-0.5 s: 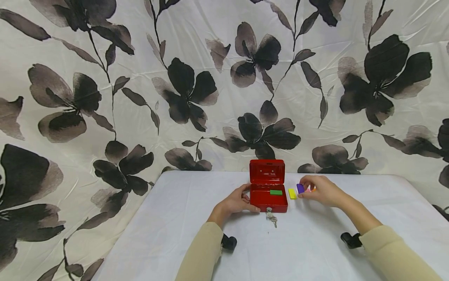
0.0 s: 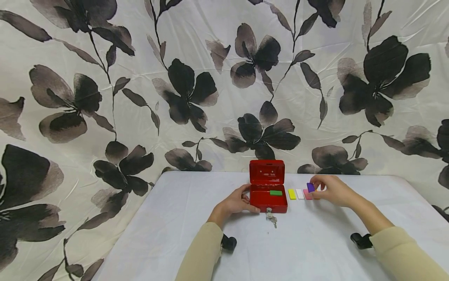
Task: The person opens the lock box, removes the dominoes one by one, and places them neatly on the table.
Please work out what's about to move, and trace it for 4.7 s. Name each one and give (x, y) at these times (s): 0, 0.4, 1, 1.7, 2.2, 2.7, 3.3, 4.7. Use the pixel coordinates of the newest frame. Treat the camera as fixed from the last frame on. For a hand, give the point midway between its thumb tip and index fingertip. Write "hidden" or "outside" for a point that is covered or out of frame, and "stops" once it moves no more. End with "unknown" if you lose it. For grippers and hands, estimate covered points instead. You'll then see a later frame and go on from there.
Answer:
purple domino: (310, 187) (317, 187) (325, 189) (324, 191) stops
right hand: (301, 190) (306, 190) (314, 191) (314, 193) (314, 193) (313, 194) (313, 194) (302, 189)

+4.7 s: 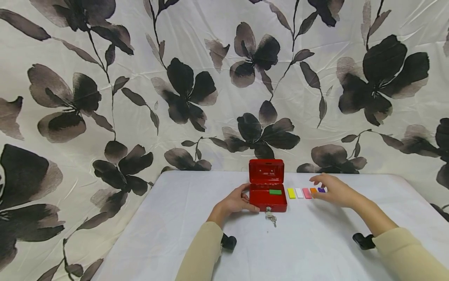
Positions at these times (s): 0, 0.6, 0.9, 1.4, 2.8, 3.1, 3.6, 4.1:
right hand: (301, 188) (282, 191) (275, 192) (269, 194) (266, 196) stops

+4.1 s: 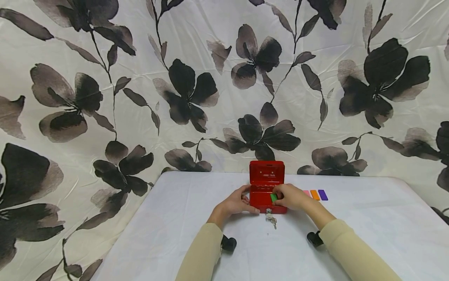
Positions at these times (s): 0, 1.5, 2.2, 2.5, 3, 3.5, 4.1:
green domino: (274, 198) (281, 194) (299, 191) (309, 190) (324, 188) (332, 190) (331, 193)
right hand: (266, 199) (272, 195) (290, 193) (299, 191) (314, 189) (322, 192) (322, 194)

